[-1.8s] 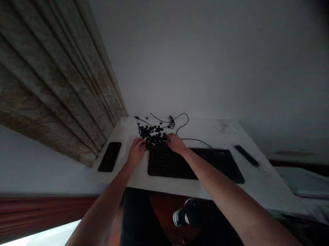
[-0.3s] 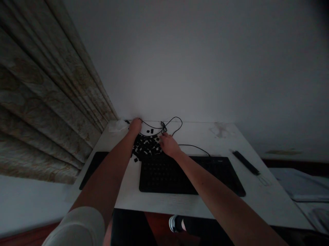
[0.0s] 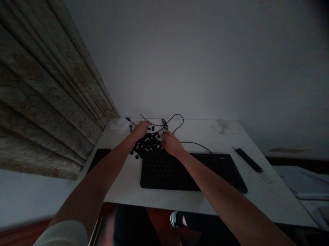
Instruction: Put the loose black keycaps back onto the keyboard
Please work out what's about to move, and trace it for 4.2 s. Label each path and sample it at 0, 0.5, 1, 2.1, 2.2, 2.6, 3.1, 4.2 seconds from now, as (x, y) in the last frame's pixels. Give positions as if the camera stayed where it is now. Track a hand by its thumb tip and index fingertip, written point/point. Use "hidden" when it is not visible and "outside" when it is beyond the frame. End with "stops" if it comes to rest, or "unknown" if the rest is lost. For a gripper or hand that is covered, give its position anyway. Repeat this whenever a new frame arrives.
left hand: (146, 127)/(152, 125) (153, 131)/(155, 130) (152, 131)/(153, 133) (150, 131)/(153, 131) (150, 132)/(154, 132) (148, 132)/(152, 130) (150, 137)/(151, 135) (156, 148)/(159, 142)
right hand: (163, 142)/(161, 137) (163, 142)/(162, 139) (162, 143)/(161, 139) (161, 133)/(157, 131) (161, 132)/(157, 131) (161, 131)/(158, 127) (161, 131)/(159, 128) (179, 165)/(178, 160)

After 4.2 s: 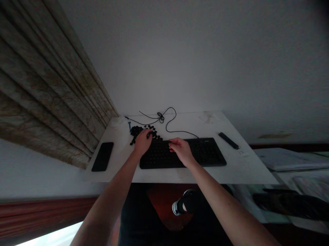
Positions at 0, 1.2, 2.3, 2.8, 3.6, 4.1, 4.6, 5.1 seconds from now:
left hand: (151, 135)/(153, 131) (151, 135)/(149, 128) (155, 139)/(153, 139) (154, 137)/(153, 132) (148, 126)/(149, 127) (146, 130)/(147, 128) stops
right hand: (168, 144)/(168, 142) (164, 134)/(163, 133) (154, 138)/(151, 139) (165, 134)/(164, 139) (168, 134)/(169, 137) stops

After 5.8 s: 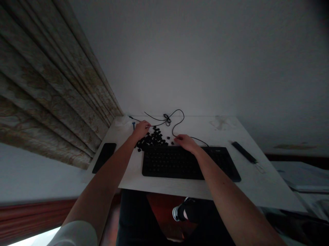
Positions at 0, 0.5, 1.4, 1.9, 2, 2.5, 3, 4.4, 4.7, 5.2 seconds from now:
pile of black keycaps: (152, 139) (152, 139) (138, 137) (141, 137) (140, 137) (141, 137) (140, 137) (147, 137) stops
left hand: (149, 128)/(151, 127) (139, 148)/(140, 139) (139, 146)/(140, 141) (138, 138)/(138, 131) (138, 136)/(139, 131) (135, 138)/(136, 133) (127, 138)/(131, 134) (143, 134)/(146, 131) (143, 133)/(145, 131) (142, 131)/(144, 129)
right hand: (175, 140)/(175, 142) (169, 138)/(170, 138) (143, 144)/(145, 136) (150, 140)/(148, 136) (152, 139)/(149, 136) (148, 137)/(146, 131) (145, 136)/(144, 134) (152, 136)/(150, 135) (159, 134)/(159, 134) (161, 136)/(160, 136)

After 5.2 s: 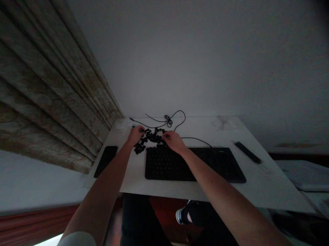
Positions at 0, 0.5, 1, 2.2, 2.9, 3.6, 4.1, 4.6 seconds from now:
black keycap: hidden (155, 135) (162, 142) (199, 161) (197, 162) (174, 154) stops
left hand: (144, 133)/(145, 131) (148, 133)/(148, 130) (153, 143)/(151, 140) (146, 152)/(147, 159) (144, 153)/(147, 152) stops
right hand: (163, 137)/(162, 137) (154, 136)/(153, 136) (161, 147)/(162, 141) (201, 162)/(200, 159) (196, 164)/(196, 161) (174, 157)/(174, 157) stops

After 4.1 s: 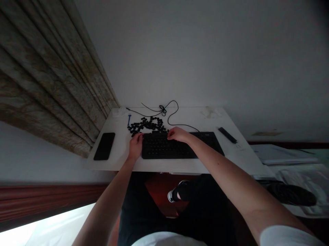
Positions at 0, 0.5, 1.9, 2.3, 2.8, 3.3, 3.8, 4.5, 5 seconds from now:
black keycap: hidden hidden (186, 143) (194, 140) (184, 137) (180, 140) (180, 141) (181, 142) hidden
left hand: (141, 136)/(144, 135) (142, 136)/(144, 135) (156, 143)/(158, 142) (152, 145)/(154, 142) (152, 144)/(153, 142) (151, 144)/(152, 143) (151, 144)/(152, 143) (153, 145)/(154, 144) (144, 142)/(147, 140)
right hand: (168, 141)/(168, 139) (168, 141)/(170, 140) (186, 145)/(185, 143) (196, 139)/(198, 140) (184, 140)/(181, 138) (181, 142)/(179, 142) (180, 143)/(180, 143) (180, 144)/(184, 144) (189, 143)/(191, 147)

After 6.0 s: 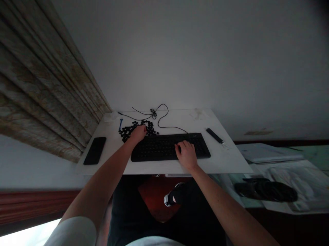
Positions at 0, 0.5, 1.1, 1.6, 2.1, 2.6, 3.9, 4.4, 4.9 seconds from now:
black keycap: (146, 129) (160, 135) (176, 148) (191, 145) (178, 150) (173, 154) (175, 164) (178, 153) (176, 152)
left hand: (146, 133)/(146, 133) (159, 138)/(160, 134) (173, 152)/(178, 148) (133, 146)/(135, 144) (161, 153)/(164, 149) (172, 153)/(173, 153) (175, 164)/(175, 166) (136, 150)/(138, 148) (133, 148)/(135, 148)
right hand: (176, 146)/(177, 148) (177, 147)/(176, 147) (178, 149)/(176, 149) (188, 144)/(191, 148) (177, 154)/(181, 155) (173, 156)/(176, 158) (174, 166)/(175, 167) (176, 155)/(177, 154) (174, 155)/(175, 155)

